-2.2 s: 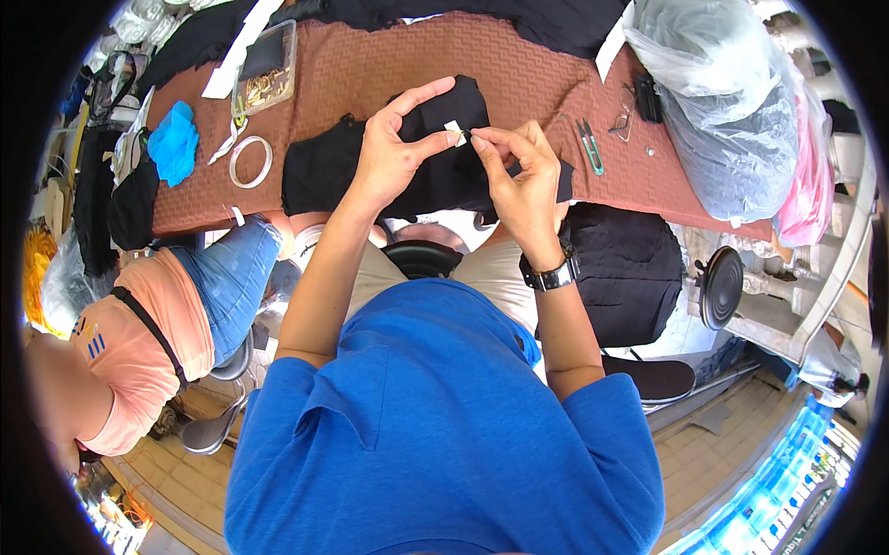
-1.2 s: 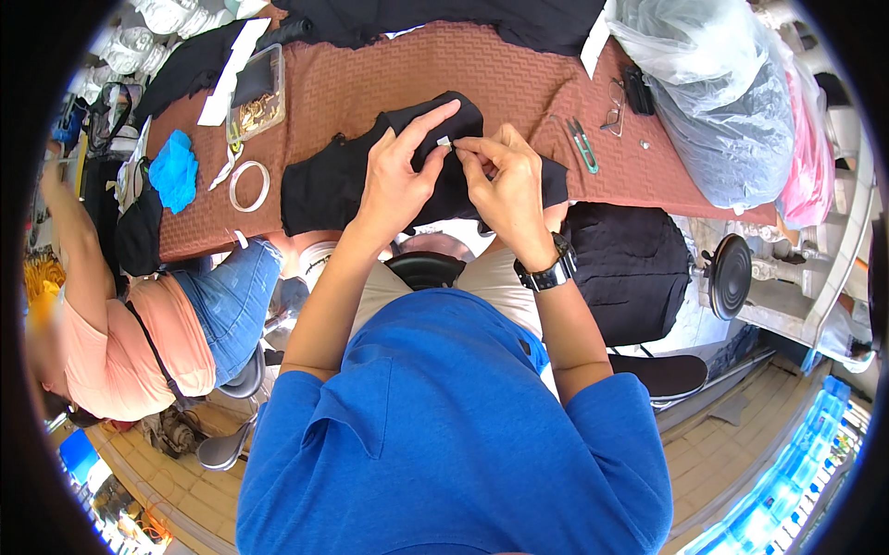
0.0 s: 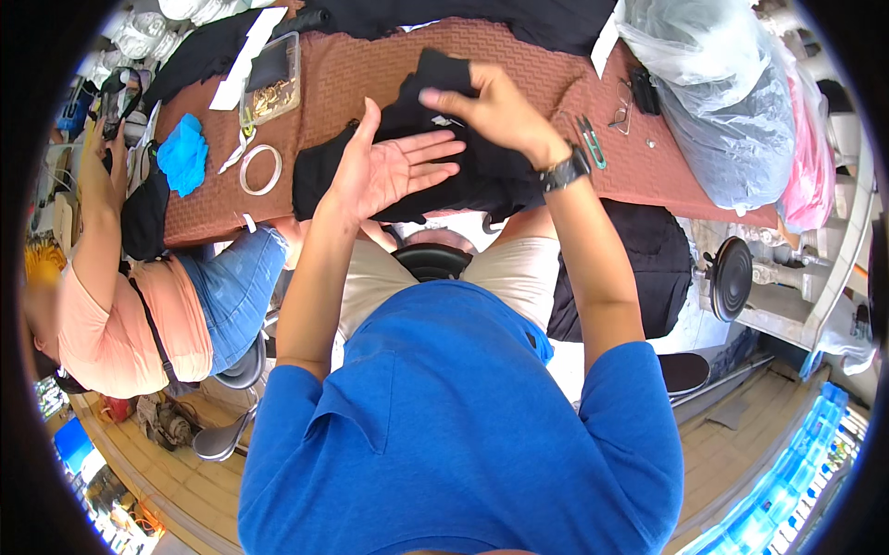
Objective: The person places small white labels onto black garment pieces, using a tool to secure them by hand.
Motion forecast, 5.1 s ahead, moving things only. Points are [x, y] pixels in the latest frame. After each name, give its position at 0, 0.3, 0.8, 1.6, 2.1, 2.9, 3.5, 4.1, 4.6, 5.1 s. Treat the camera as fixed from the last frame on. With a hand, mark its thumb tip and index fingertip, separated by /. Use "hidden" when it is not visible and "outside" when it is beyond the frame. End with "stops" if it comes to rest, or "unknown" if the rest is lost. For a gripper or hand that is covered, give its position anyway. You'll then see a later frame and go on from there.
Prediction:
black garment: [438, 173] [427, 161] [442, 164] [414, 158] [427, 158] [407, 153] [398, 157] stops
left hand: [378, 99]/[446, 134] [405, 133]/[433, 141] [424, 122]/[442, 125] [450, 139]/[467, 144] [448, 131]/[452, 134] [416, 115]/[439, 115] [436, 134]/[455, 137] [446, 137]/[449, 139] stops
right hand: [428, 105]/[423, 97] [440, 230]/[442, 216] [502, 125]/[517, 109] [557, 149]/[564, 144] [691, 220]/[693, 213] [637, 176]/[634, 170] [459, 158]/[459, 148] [461, 153]/[461, 139] stops

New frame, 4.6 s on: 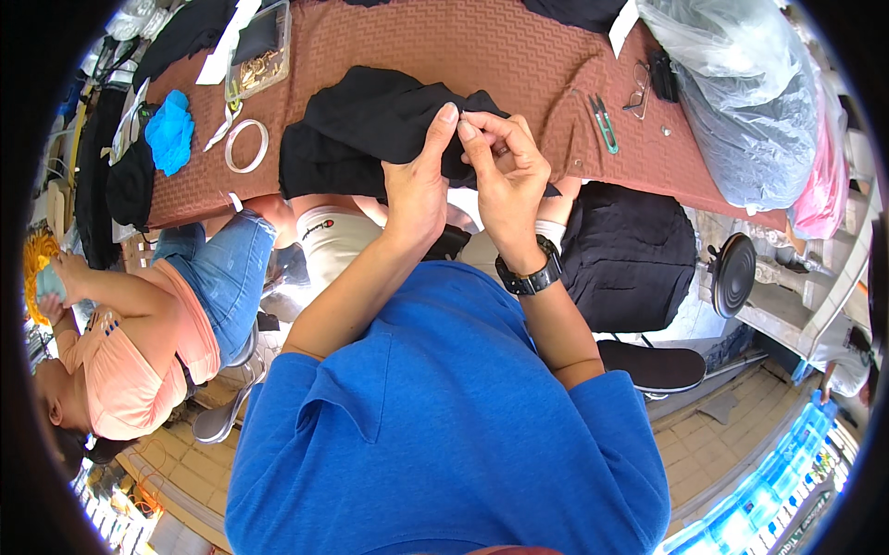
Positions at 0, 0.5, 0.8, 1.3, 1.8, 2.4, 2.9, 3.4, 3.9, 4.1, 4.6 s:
right hand: [460, 132]/[462, 116] [462, 127]/[462, 112] [460, 126]/[459, 113] [458, 125]/[459, 112] [455, 123]/[456, 111] [451, 122]/[453, 112] [453, 127]/[463, 112] [473, 123]/[480, 112] [489, 121]/[490, 125] [490, 110]/[492, 106] [480, 103]/[482, 99]

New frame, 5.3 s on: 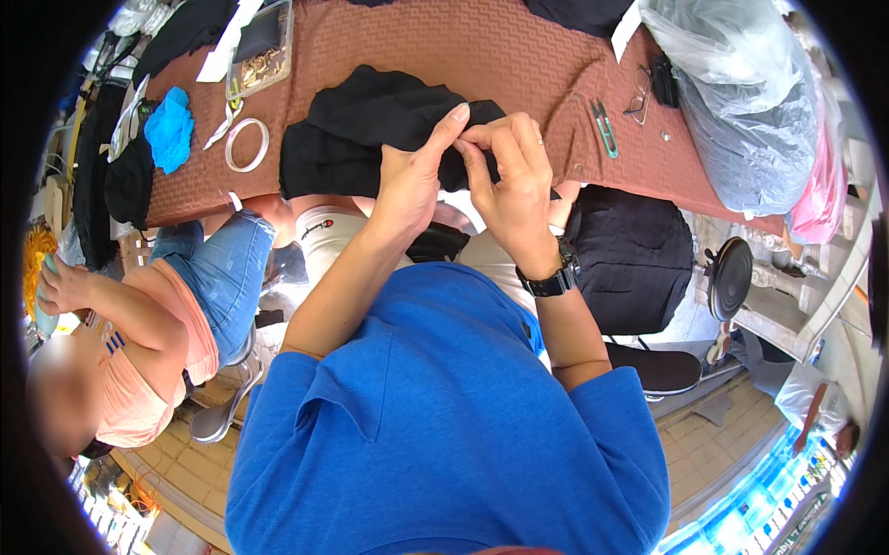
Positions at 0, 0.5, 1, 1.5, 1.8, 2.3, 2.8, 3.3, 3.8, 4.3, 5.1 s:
black garment: [392, 129] [396, 130] [397, 135] [394, 136] [395, 135] [384, 135] [378, 134] [379, 133] [383, 134] [386, 132] [416, 126]
sewing needle: [460, 137] [467, 103] hidden hidden hidden [450, 105] [433, 110] [439, 116] [430, 111] [428, 104] hidden
left hand: [458, 111]/[461, 114] [460, 115]/[463, 122] [460, 134]/[456, 134] [443, 131]/[446, 133] [424, 120]/[437, 117] [411, 111]/[424, 105] [406, 114]/[426, 105] [410, 115]/[426, 121] [442, 118]/[445, 117] [438, 118]/[441, 119] [418, 160]/[406, 137]
right hand: [464, 144]/[471, 138] [477, 117]/[478, 105] [666, 56]/[646, 53] [693, 65]/[678, 60] [556, 55]/[559, 33] [463, 115]/[457, 100] [451, 123]/[445, 109] [454, 123]/[449, 111] [438, 109]/[466, 98] [441, 105]/[461, 100] [499, 112]/[476, 86]

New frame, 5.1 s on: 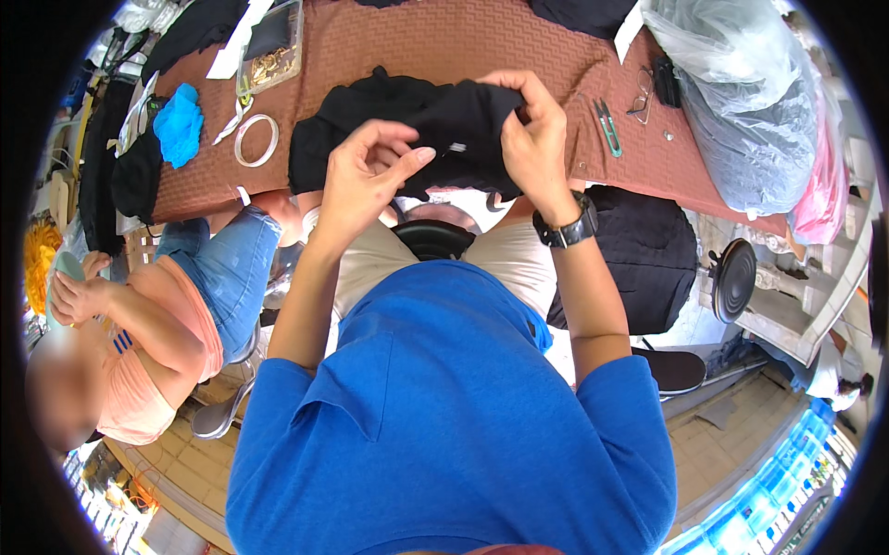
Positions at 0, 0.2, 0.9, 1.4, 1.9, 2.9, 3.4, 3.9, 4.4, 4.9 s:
black garment: [424, 122] [429, 124] [418, 136] [415, 129] [385, 99] [419, 115] stops
sewing needle: hidden hidden hidden hidden hidden [455, 103] [408, 276] [396, 314] [396, 331] [478, 125]
small white label: [457, 147] [465, 144] [433, 103] [416, 72] [329, 1] [438, 103] [456, 113] [462, 107] [464, 100] [471, 98]
left hand: [426, 155]/[414, 133] [454, 147]/[417, 83] [386, 83]/[406, 84] [385, 84]/[409, 84] [283, 44]/[323, 23] [426, 105]/[439, 108] [448, 118]/[456, 114] [454, 108]/[465, 108] [455, 100]/[465, 98] [452, 108]/[466, 103]
right hand: [504, 109]/[482, 84] [481, 80]/[464, 60] [465, 78]/[475, 54] [515, 80]/[515, 86] [477, 82]/[474, 62] [464, 113]/[472, 104] [420, 271]/[421, 261] [409, 312]/[408, 304] [409, 320]/[408, 316] [474, 136]/[478, 128]

